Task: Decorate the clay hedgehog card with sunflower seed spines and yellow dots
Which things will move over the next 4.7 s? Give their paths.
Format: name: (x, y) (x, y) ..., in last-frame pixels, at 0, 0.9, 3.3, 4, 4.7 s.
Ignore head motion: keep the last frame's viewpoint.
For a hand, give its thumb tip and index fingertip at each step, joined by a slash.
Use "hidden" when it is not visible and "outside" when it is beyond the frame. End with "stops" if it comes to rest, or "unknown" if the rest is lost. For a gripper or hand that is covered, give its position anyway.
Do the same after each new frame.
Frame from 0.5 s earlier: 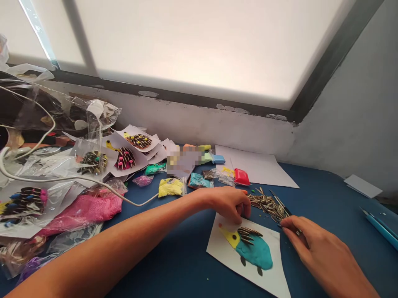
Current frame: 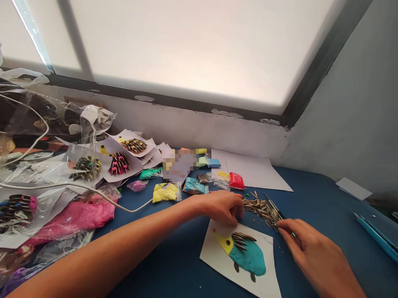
striped sunflower seed: hidden (274, 217) hidden (239, 238) (241, 239)
left hand: (233, 224)/(240, 221) (236, 223)/(235, 223) (218, 238)/(240, 227) (219, 239)/(239, 226) (226, 248)/(240, 227)
right hand: (280, 225)/(276, 228) (276, 217)/(274, 224) unknown

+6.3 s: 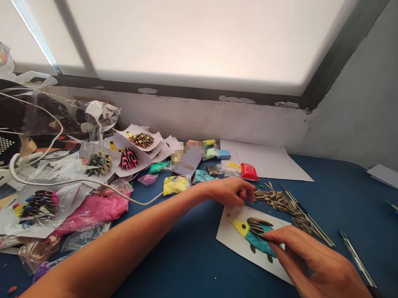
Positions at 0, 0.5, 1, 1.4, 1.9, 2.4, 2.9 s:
striped sunflower seed: (261, 236) (255, 236) (252, 233) (251, 233) (252, 234) hidden hidden
left hand: (240, 208)/(249, 207) (232, 231)/(250, 217) (231, 228)/(250, 217) (231, 229)/(251, 217) (231, 229)/(250, 217) (233, 213)/(247, 214) (231, 213)/(250, 215)
right hand: (271, 244)/(262, 238) (267, 243)/(258, 240) (261, 240)/(253, 237) (258, 238)/(252, 242) (273, 233)/(271, 237) (263, 197)/(252, 202) (260, 189)/(258, 196)

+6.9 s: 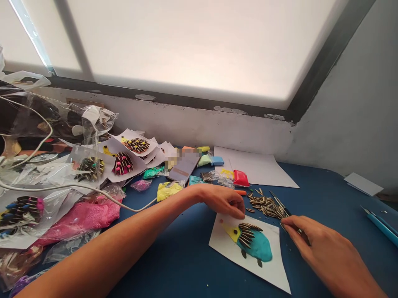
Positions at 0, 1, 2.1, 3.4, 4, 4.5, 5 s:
striped sunflower seed: hidden hidden (271, 213) (244, 249) (241, 243) stops
left hand: (244, 220)/(241, 221) (234, 194)/(241, 201) (243, 197)/(251, 195) (224, 237)/(247, 224) (224, 238)/(247, 223) (235, 237)/(246, 223) (229, 235)/(247, 224)
right hand: (287, 221)/(281, 226) (254, 206)/(251, 213) (277, 214)/(269, 215) (252, 254)/(246, 254) (249, 246)/(247, 252) (249, 245)/(247, 253) (251, 246)/(249, 256)

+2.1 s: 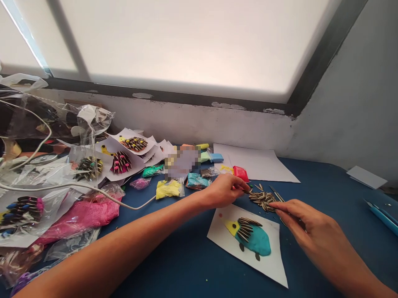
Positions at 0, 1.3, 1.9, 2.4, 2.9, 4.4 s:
striped sunflower seed: (270, 208) (242, 245) (240, 238) (241, 239) (242, 241) (246, 243)
left hand: (243, 193)/(251, 190) (224, 233)/(247, 219) (224, 234)/(247, 218) (234, 232)/(246, 219) (228, 231)/(247, 220) (229, 204)/(235, 208)
right hand: (277, 209)/(269, 210) (251, 249)/(245, 250) (248, 242)/(247, 248) (249, 240)/(247, 248) (250, 241)/(249, 252) (252, 197)/(244, 202)

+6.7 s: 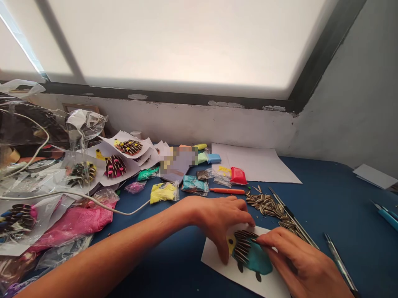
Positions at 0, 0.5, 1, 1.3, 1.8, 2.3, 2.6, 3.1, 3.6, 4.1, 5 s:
striped sunflower seed: hidden hidden hidden hidden hidden hidden hidden (277, 217) (261, 248) (253, 241) (252, 244)
left hand: (227, 268)/(253, 231) (227, 266)/(255, 236) (227, 267)/(257, 239) (227, 264)/(258, 239) (224, 243)/(257, 224) (240, 214)/(249, 220) (240, 217)/(248, 220) (241, 220)/(248, 219) (240, 223)/(249, 220) (240, 221)/(248, 220) (244, 219)/(249, 220)
right hand: (265, 246)/(254, 243) (261, 245)/(251, 242) (259, 241)/(250, 243) (258, 239)/(251, 243) (283, 225)/(277, 228) (269, 211)/(260, 212) (270, 213)/(264, 218) (281, 219)/(278, 223) (267, 251)/(263, 255) (263, 245)/(254, 249) (267, 244)/(262, 245)

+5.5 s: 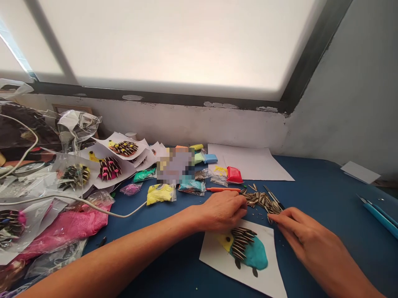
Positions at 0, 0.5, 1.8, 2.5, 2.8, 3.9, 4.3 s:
striped sunflower seed: hidden (267, 212) (259, 238) stops
left hand: (246, 211)/(242, 215) (244, 212)/(242, 216) (246, 217)/(241, 217) (250, 225)/(242, 216) (251, 226)/(242, 215) (241, 213)/(242, 216) (236, 211)/(244, 214)
right hand: (276, 222)/(268, 220) (276, 215)/(269, 221) (265, 241)/(261, 243) (262, 238)/(256, 240) (261, 237)/(255, 241) (292, 225)/(287, 235) (262, 207)/(257, 212)

